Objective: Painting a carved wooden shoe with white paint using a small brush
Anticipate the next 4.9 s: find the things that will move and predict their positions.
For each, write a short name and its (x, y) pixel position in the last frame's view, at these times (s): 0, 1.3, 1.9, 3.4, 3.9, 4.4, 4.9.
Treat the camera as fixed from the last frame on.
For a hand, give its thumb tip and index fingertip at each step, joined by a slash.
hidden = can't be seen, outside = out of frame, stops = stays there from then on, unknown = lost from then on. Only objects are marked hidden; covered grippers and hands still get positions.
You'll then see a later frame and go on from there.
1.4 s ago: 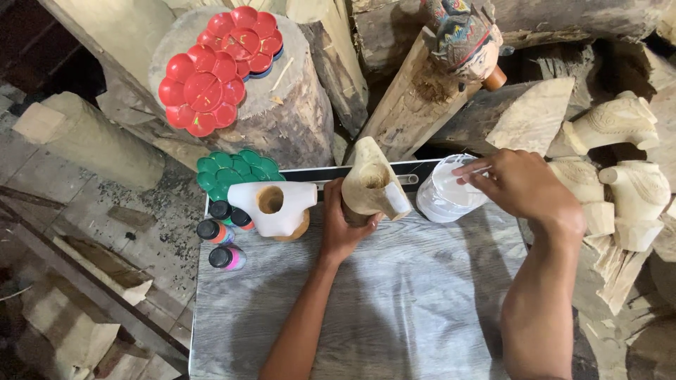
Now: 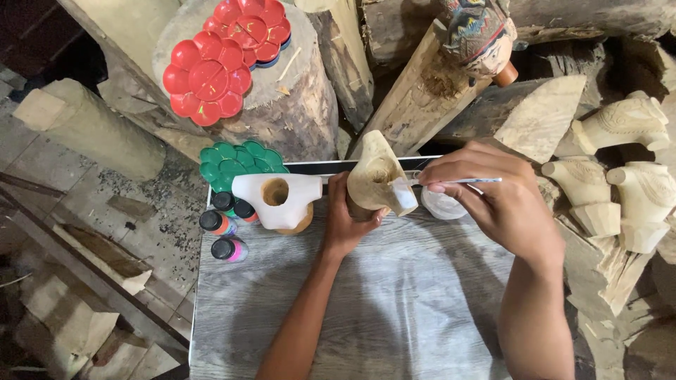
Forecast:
right hand: (432, 188)/(425, 187) (441, 195)/(430, 194) (439, 195)/(430, 196) (441, 199)/(431, 195) (430, 193)/(420, 187) (428, 189)/(421, 187) (434, 189)/(427, 186)

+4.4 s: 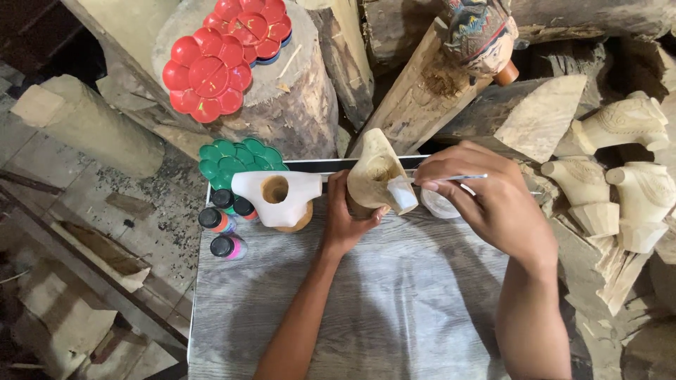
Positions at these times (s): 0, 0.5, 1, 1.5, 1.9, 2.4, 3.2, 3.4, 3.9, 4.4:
small thin paintbrush: (446, 179) (450, 179) (453, 178) (454, 184) (442, 188) (439, 190) (453, 194) (445, 187) stops
right hand: (429, 187)/(421, 185) (435, 187)/(427, 184) (439, 186)/(432, 182) (440, 191)/(430, 188) (428, 198)/(418, 195) (424, 201)/(416, 199) (440, 202)/(435, 199) (429, 195)/(421, 193) stops

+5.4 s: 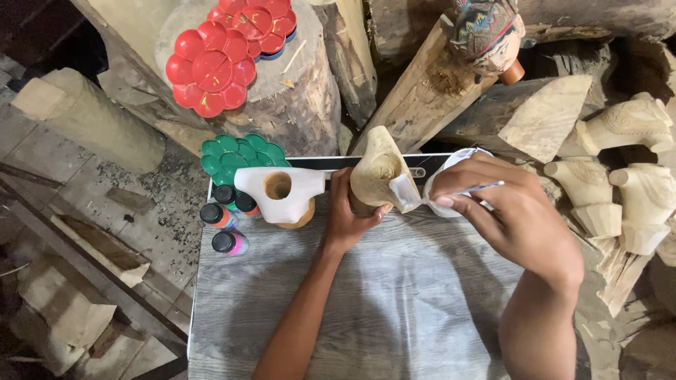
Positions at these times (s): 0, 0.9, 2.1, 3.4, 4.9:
small thin paintbrush: (457, 193) (456, 194) (459, 170) (457, 168) (464, 170)
right hand: (445, 202)/(439, 201) (449, 203)/(439, 205) (440, 174)/(436, 174) (440, 175)/(434, 171) (448, 176)/(441, 176)

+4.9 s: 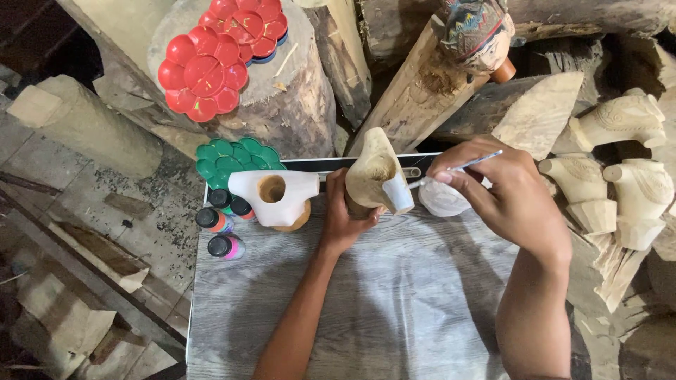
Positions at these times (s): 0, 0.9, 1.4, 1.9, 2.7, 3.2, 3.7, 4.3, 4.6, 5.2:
small thin paintbrush: (454, 170) (462, 175) (437, 198) (453, 193) (446, 173) (454, 170) (456, 167) (458, 168) (451, 186) (457, 187)
right hand: (438, 176)/(432, 176) (442, 181)/(431, 178) (424, 206)/(418, 209) (438, 202)/(432, 200) (426, 180)/(424, 182) (436, 176)/(430, 174) (439, 173)/(434, 173) (438, 176)/(431, 172) (439, 193)/(429, 194) (442, 196)/(434, 193)

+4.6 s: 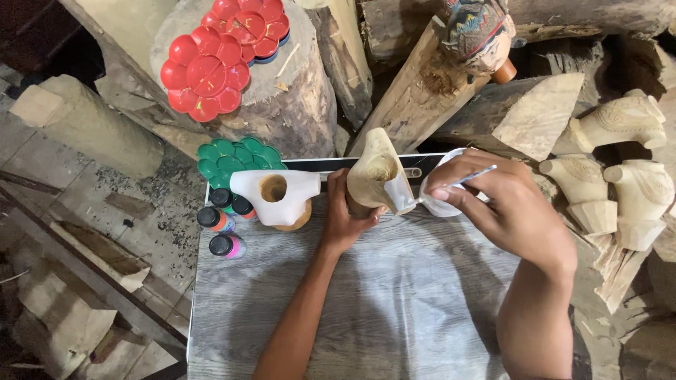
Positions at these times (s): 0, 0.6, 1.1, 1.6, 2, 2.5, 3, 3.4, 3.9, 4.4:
small thin paintbrush: (451, 186) (458, 187) (460, 183) (444, 179) (449, 174) (448, 165) (447, 170) (459, 177) (466, 178) (464, 188)
right hand: (440, 193)/(430, 193) (443, 195)/(435, 193) (443, 191)/(432, 190) (431, 186)/(425, 186) (434, 180)/(428, 180) (434, 169)/(429, 167) (433, 176)/(428, 175) (445, 184)/(438, 184) (452, 185)/(442, 183) (449, 199)/(440, 198)

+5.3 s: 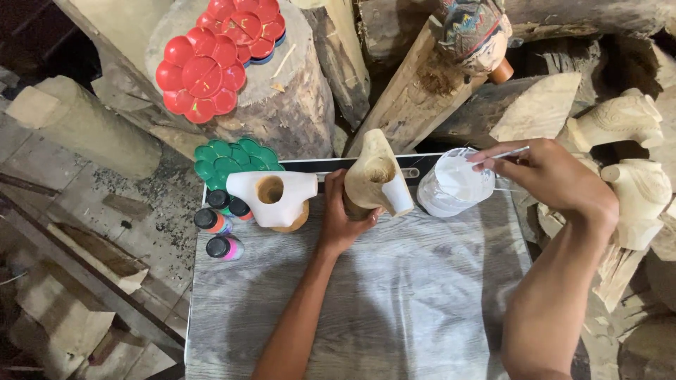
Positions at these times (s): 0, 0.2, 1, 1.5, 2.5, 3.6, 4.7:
small thin paintbrush: (493, 157) (513, 155) (501, 177) (500, 158) (467, 165) (509, 148) (485, 178)
right hand: (488, 166)/(468, 161) (503, 163)/(487, 166) (504, 178)/(493, 197) (493, 165)/(483, 177) (457, 173)/(448, 171) (498, 156)/(494, 150) (466, 192)/(467, 178)

